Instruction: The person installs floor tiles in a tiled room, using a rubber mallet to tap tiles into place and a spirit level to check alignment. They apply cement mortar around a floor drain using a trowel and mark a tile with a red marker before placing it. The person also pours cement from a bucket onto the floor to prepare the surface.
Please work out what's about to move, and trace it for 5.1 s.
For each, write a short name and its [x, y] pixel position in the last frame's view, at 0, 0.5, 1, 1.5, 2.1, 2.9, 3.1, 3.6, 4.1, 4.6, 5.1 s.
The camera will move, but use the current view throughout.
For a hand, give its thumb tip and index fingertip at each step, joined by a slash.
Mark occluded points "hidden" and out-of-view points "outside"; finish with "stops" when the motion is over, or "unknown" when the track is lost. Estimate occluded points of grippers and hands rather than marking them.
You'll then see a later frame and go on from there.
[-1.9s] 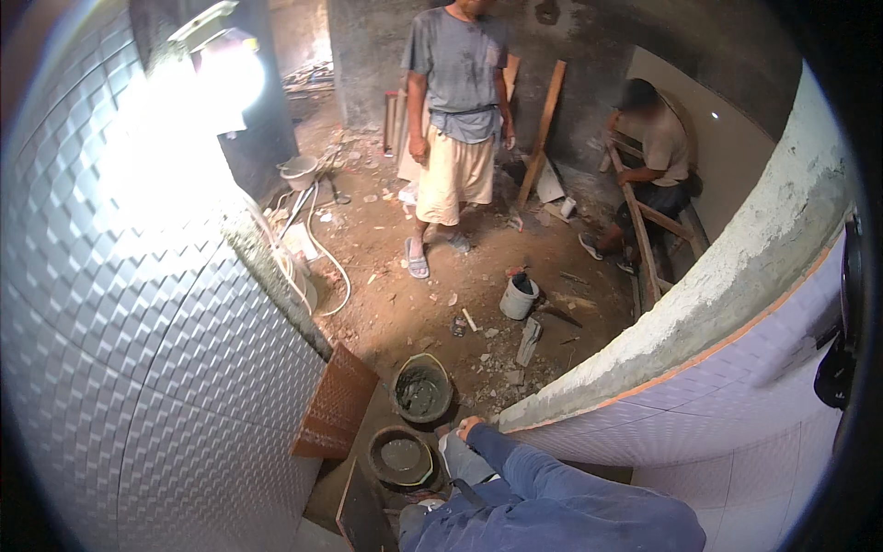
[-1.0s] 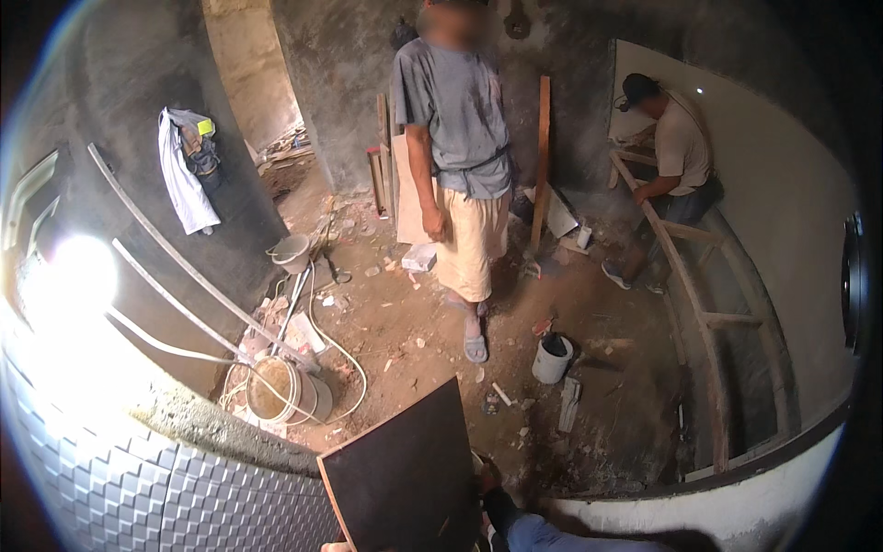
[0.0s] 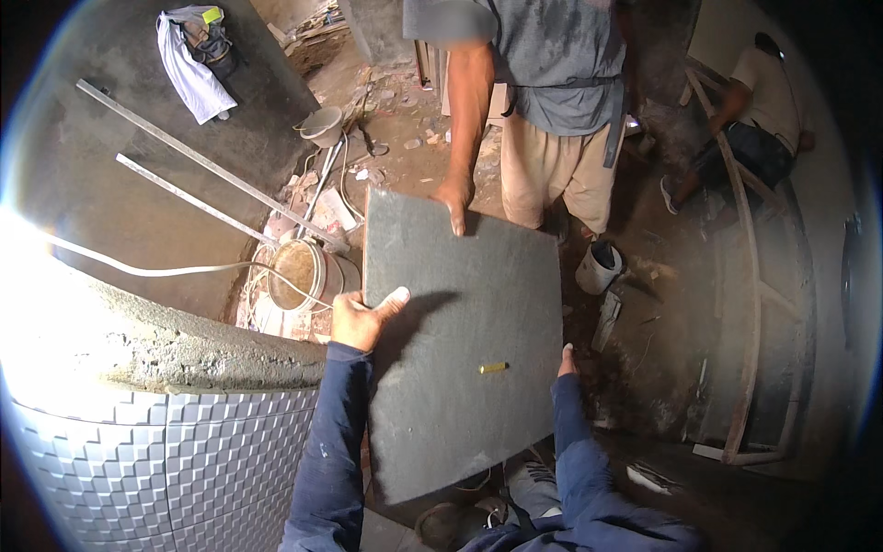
large dark grey floor tile: [462, 338] [440, 219] [469, 98] [503, 85] [503, 85] hidden hidden hidden hidden hidden hidden
left hand: [401, 295]/[388, 304] [403, 184]/[386, 190] [459, 105]/[433, 91] [474, 492]/[468, 484] [435, 516]/[434, 514] outside outside [576, 531]/[580, 523] [624, 527]/[624, 522] [605, 527]/[609, 516] [588, 540]/[611, 528]
right hand: [566, 339]/[570, 337] [522, 253]/[526, 258] [507, 382]/[513, 387] [494, 438]/[500, 430] [502, 476]/[509, 464] [518, 457]/[516, 448] [498, 463]/[496, 456] [435, 513]/[439, 500] [477, 545]/[465, 537] outside/[475, 545] outside/[499, 548]

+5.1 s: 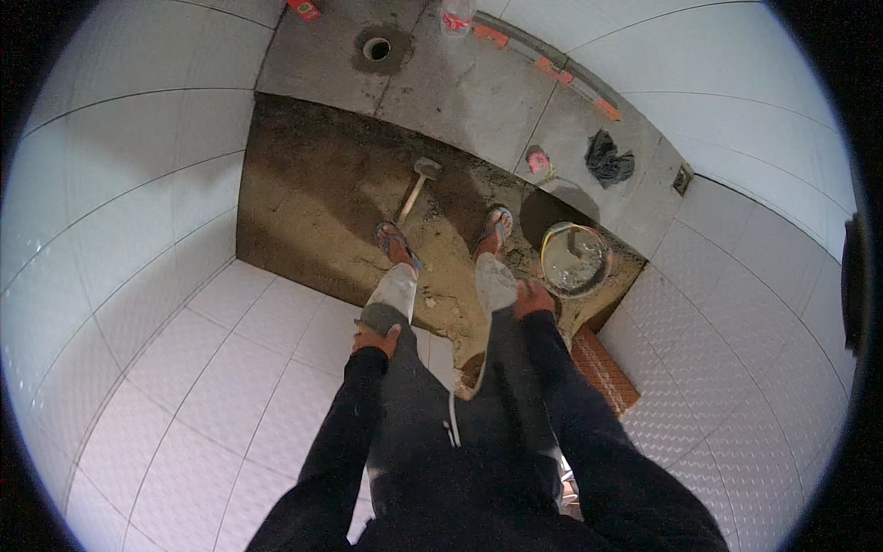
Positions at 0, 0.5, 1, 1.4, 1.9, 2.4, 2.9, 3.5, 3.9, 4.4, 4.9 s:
rubber mallet with wooden handle: [418, 185] [425, 182] [496, 138] [508, 105] stops
orange mortar bucket with yellow handle: [574, 258] [574, 258] [574, 258] [574, 258] [574, 258] [574, 258] [575, 254] [433, 214] [283, 227] [251, 218] [257, 204]
cement trowel: [575, 246] [575, 246] [575, 246] [575, 246] [574, 253] [572, 266] [610, 284] [479, 229] [243, 217] [216, 193] [237, 164]
left hand: [398, 332]/[361, 323] [386, 327]/[364, 320] [381, 323]/[363, 315] [378, 325]/[358, 316] [389, 327]/[366, 313] [383, 324]/[360, 311] [389, 313]/[367, 305] [370, 294]/[356, 289] [290, 256]/[293, 261] [249, 244]/[256, 244] [255, 223]/[261, 222]
right hand: [513, 289]/[522, 288] [417, 197]/[430, 203] [484, 146]/[492, 145] [502, 136]/[511, 134] [567, 274]/[570, 272] [545, 258]/[548, 260] [587, 272]/[577, 271] [445, 276]/[451, 264] [255, 264]/[260, 252] [234, 215]/[243, 202] [252, 188]/[260, 172]

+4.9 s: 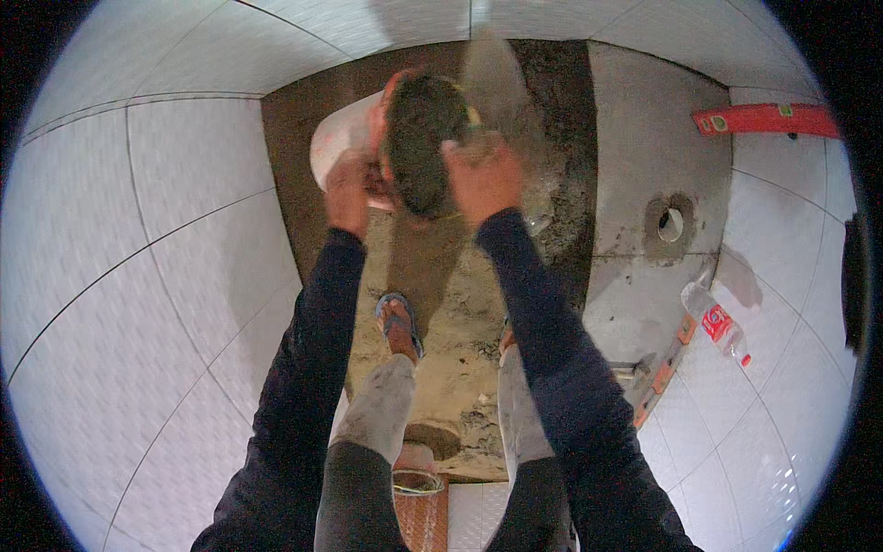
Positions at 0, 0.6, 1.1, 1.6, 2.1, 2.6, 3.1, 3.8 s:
orange mortar bucket with yellow handle: [393, 145] [397, 147] [487, 140] [484, 141] [453, 148] [442, 151] [421, 159] [370, 263]
cement trowel: [493, 99] [442, 85] [582, 103] [576, 156] [547, 141] [532, 144] [504, 142] [358, 255]
left hand: [356, 163]/[362, 166] [336, 156]/[355, 146] [427, 118]/[407, 98] [428, 84]/[426, 76] [410, 123]/[404, 102] [400, 121]/[412, 112] [374, 132]/[374, 116] [330, 231]/[347, 207]
right hand: [441, 146]/[476, 144] [442, 133]/[471, 111] [565, 133]/[579, 120] [553, 162]/[562, 155] [518, 155]/[539, 142] [508, 158]/[518, 152] [480, 166]/[491, 158] [393, 279]/[398, 264]

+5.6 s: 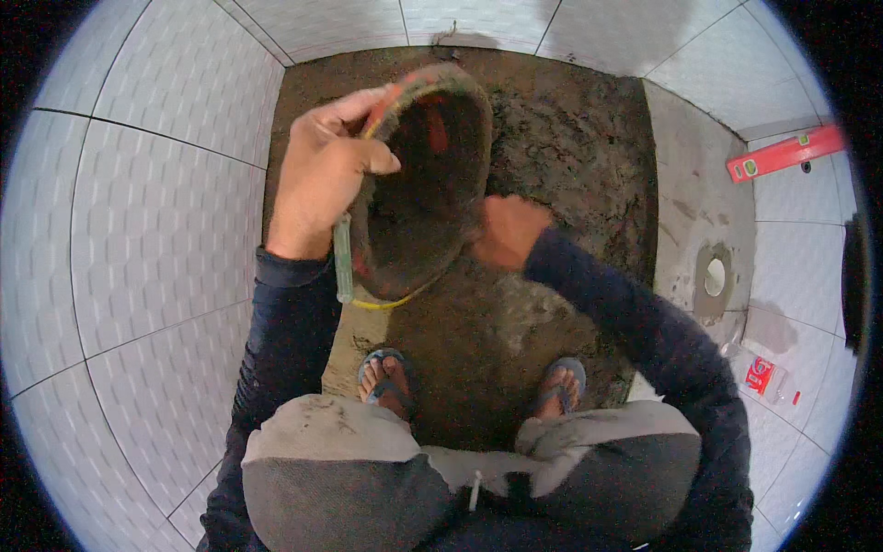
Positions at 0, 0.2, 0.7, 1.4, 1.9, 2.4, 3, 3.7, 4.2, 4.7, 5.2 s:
orange mortar bucket with yellow handle: [414, 186] [410, 178] [397, 158] [393, 155] [378, 162] [368, 164] [366, 164] [370, 154] [362, 152] [365, 147] [373, 149]
cement trowel: [439, 224] [391, 248] [595, 211] [612, 155] [636, 169] [589, 208] [629, 208] [562, 158] [596, 135] [620, 132] [623, 120]
left hand: [393, 161]/[410, 103] [369, 143]/[379, 94] [334, 107]/[340, 76] [325, 107]/[331, 80] [297, 121]/[307, 96] [277, 120]/[290, 101] [276, 131]/[288, 107] [283, 130]/[293, 106] [273, 136]/[282, 114] [277, 137]/[284, 115] [293, 131]/[297, 113]
right hand: [470, 239]/[475, 214] [467, 279]/[456, 265] [615, 254]/[630, 236] [627, 187]/[635, 181] [635, 206]/[647, 190] [610, 272]/[625, 266] [639, 236]/[644, 248] [585, 183]/[604, 183] [611, 157]/[628, 166] [629, 157]/[647, 167] [620, 137]/[629, 142]

